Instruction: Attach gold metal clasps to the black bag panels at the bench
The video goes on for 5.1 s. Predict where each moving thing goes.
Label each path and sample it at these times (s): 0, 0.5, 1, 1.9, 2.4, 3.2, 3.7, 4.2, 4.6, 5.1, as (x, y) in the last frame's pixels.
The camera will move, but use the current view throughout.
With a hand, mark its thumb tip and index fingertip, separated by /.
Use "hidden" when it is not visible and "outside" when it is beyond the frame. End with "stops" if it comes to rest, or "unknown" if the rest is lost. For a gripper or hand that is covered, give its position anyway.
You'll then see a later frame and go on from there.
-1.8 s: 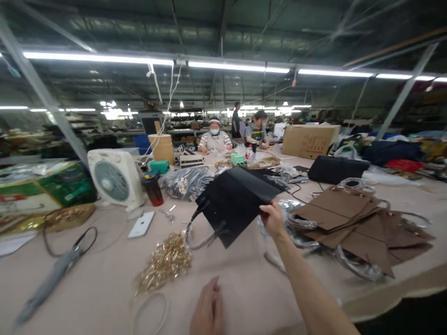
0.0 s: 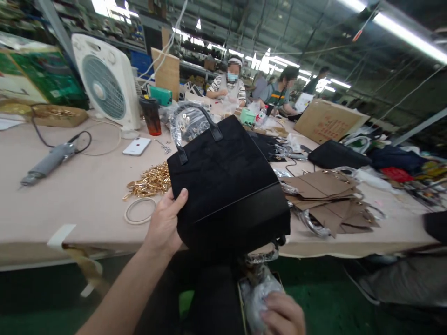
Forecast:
black bag panel with handles: (236, 209) (284, 233) (279, 261) (215, 249) (219, 239) (212, 250) stops
left hand: (192, 189)/(192, 180) (204, 243)/(202, 218) (193, 320)/(213, 259) (202, 252)/(195, 263) (213, 245)/(209, 250) (198, 250)/(197, 250) (135, 229)/(134, 211) (138, 223)/(144, 215) (134, 230)/(144, 219) (148, 226)/(156, 223)
right hand: (256, 316)/(254, 310) (243, 269)/(245, 252) (304, 229)/(294, 220) (235, 223)/(237, 217) (242, 228)/(244, 220) (171, 209)/(165, 205) (149, 220)/(148, 217) (159, 221)/(155, 218) (150, 220)/(147, 214) (157, 228)/(152, 222)

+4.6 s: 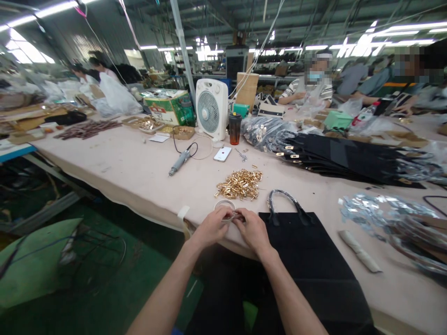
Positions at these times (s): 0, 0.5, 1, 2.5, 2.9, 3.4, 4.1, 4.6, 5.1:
gold metal clasp: hidden hidden hidden (273, 193) (316, 227) stops
left hand: (227, 224)/(235, 218) (235, 224)/(241, 223) (235, 221)/(239, 223) (277, 196)/(275, 196) (318, 224)/(312, 219) (319, 227)/(313, 224) (316, 228)/(311, 225) (318, 228)/(312, 224) (315, 230)/(315, 224)
right hand: (237, 219)/(234, 213) (243, 229)/(239, 222) (239, 224)/(237, 223) (325, 235)/(323, 235) (328, 235)/(324, 231) (324, 234)/(320, 236) (320, 232)/(315, 232) (324, 232)/(318, 225) (314, 236)/(317, 227)

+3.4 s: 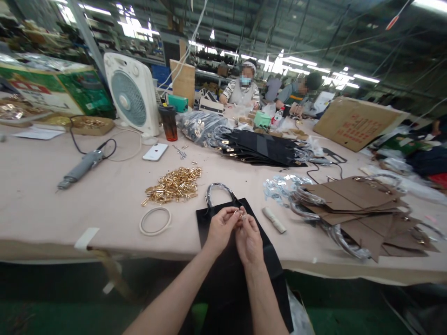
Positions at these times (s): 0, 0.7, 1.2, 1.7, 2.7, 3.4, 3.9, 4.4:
gold metal clasp: (240, 213) (239, 212) (240, 214) (239, 212) (249, 216) (250, 225) (240, 217) (244, 222)
left hand: (241, 213)/(239, 211) (239, 215)/(237, 213) (240, 215)/(239, 211) (239, 217)/(241, 210) (244, 223)/(245, 210) (247, 225)/(254, 221) (244, 219)/(242, 215) (246, 226)/(245, 219)
right hand: (245, 218)/(244, 220) (243, 217)/(241, 218) (245, 217)/(242, 211) (239, 222)/(241, 214) (247, 215)/(246, 216) (244, 220)/(245, 224) (245, 224)/(244, 222) (248, 226)/(248, 226)

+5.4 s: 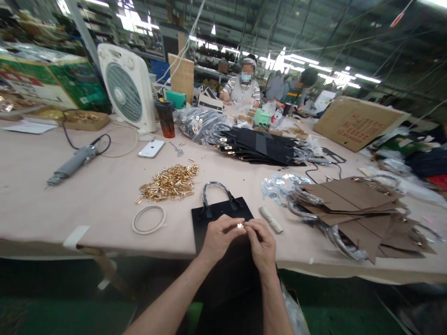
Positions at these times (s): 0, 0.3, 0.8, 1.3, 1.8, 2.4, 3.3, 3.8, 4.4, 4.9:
black bag panel with handles: (234, 275) (234, 275) (234, 275) (234, 275) (234, 275) (234, 275) (227, 270) (227, 268) (232, 268) (235, 266)
gold metal clasp: (240, 225) (242, 227) (237, 216) (238, 220) (243, 224) (246, 224) (228, 209) stops
left hand: (245, 230)/(244, 221) (247, 231)/(249, 224) (233, 212)/(236, 212) (235, 216)/(239, 217) (240, 224)/(247, 223) (244, 234)/(251, 228) (207, 214)/(210, 208) (204, 208)/(221, 212) stops
right hand: (248, 227)/(244, 227) (250, 226)/(246, 230) (251, 224)/(249, 220) (235, 227)/(239, 217) (241, 226)/(243, 220) (247, 226)/(246, 222) (231, 208)/(230, 207) (233, 209)/(230, 208) (231, 210)/(226, 207) (230, 213)/(225, 209)

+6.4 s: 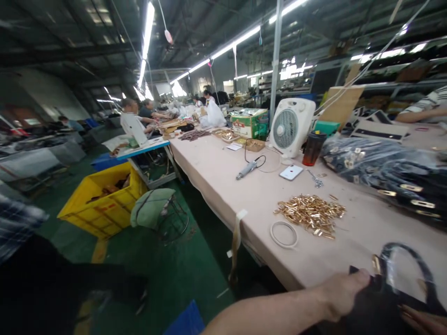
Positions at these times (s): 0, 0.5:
black bag panel with handles: (388, 316) outside
left hand: (357, 269)/(374, 294) (379, 280)/(379, 279)
right hand: (358, 291)/(347, 270) outside

